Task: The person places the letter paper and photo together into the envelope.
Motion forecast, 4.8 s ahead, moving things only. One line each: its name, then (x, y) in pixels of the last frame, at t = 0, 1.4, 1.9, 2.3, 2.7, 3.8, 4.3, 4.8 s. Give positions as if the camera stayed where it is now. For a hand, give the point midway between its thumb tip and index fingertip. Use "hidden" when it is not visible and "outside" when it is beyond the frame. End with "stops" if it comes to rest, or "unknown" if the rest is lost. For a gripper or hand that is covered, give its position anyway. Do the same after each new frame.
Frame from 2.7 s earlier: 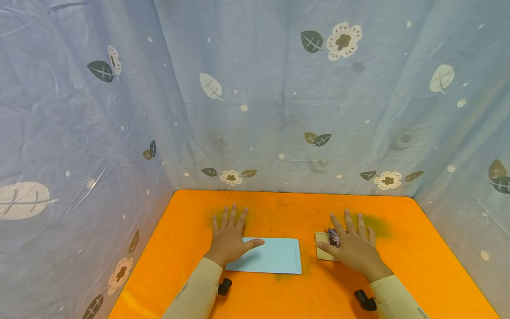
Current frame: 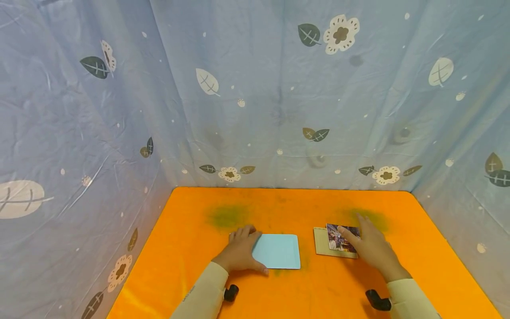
dark colorful photo: (343, 237) (344, 238) (342, 238) (339, 236) (334, 235) (324, 242) (321, 246) (315, 248)
right hand: (352, 222) (362, 241) (360, 239) (358, 236) (354, 237) (342, 244) (338, 249) (332, 251)

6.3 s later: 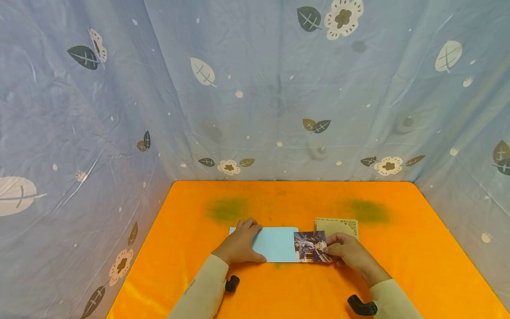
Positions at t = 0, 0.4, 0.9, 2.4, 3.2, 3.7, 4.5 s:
dark colorful photo: (311, 246) (307, 247) (306, 247) (301, 247) (298, 247) stops
right hand: (326, 249) (324, 249) (323, 248) (310, 249) (305, 248) (302, 248) (301, 251)

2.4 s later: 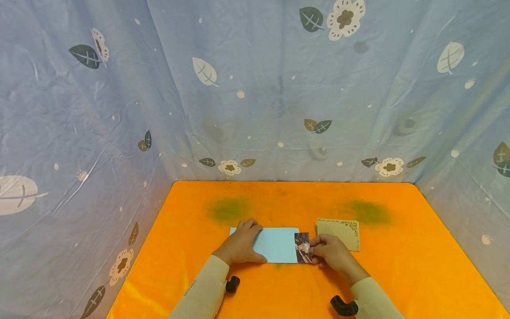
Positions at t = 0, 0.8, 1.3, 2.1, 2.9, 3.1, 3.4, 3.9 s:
right hand: (311, 250) (305, 249) (303, 249) (302, 252) (305, 250) (303, 251) stops

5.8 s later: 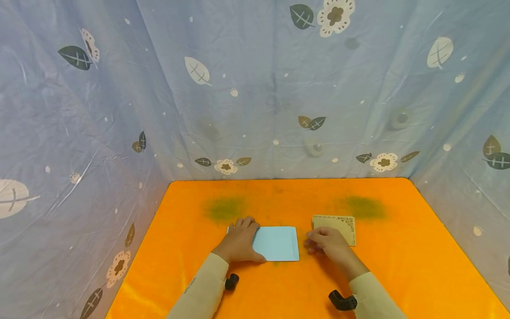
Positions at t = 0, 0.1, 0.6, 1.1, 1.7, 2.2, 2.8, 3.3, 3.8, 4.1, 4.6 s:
tan letter paper with ornate border: (334, 229) (334, 229) (334, 229) (334, 229) (334, 229) (334, 229) (334, 229) (324, 232) stops
right hand: (309, 238) (311, 236) (319, 234) (336, 226) (358, 222) (366, 222) (356, 223) (346, 228) stops

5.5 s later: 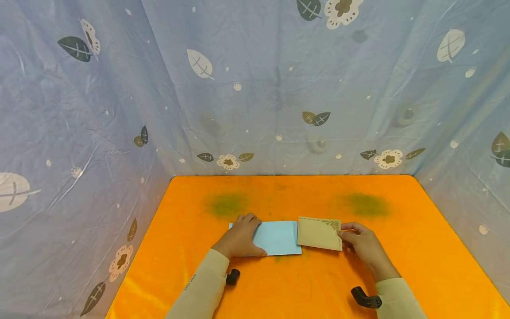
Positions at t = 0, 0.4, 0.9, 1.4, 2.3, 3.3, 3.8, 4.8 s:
tan letter paper with ornate border: (320, 234) (317, 234) (316, 236) (316, 236) (314, 241) (314, 241) (312, 239) (307, 240)
right hand: (340, 231) (338, 231) (335, 233) (336, 234) (333, 240) (331, 241) (330, 237) (323, 238)

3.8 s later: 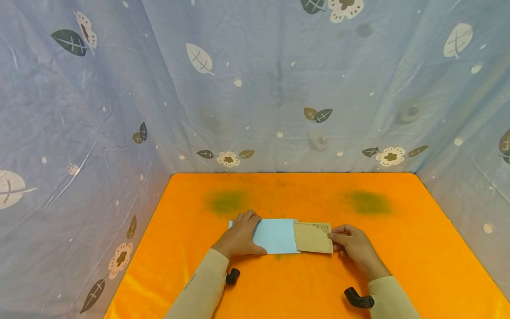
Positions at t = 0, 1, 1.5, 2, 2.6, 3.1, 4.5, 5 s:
tan letter paper with ornate border: (312, 237) (307, 238) (306, 238) (304, 239) (303, 239) (302, 239) (299, 237) (297, 237)
right hand: (331, 235) (324, 236) (320, 237) (318, 237) (314, 237) (311, 237) (305, 235) (300, 235)

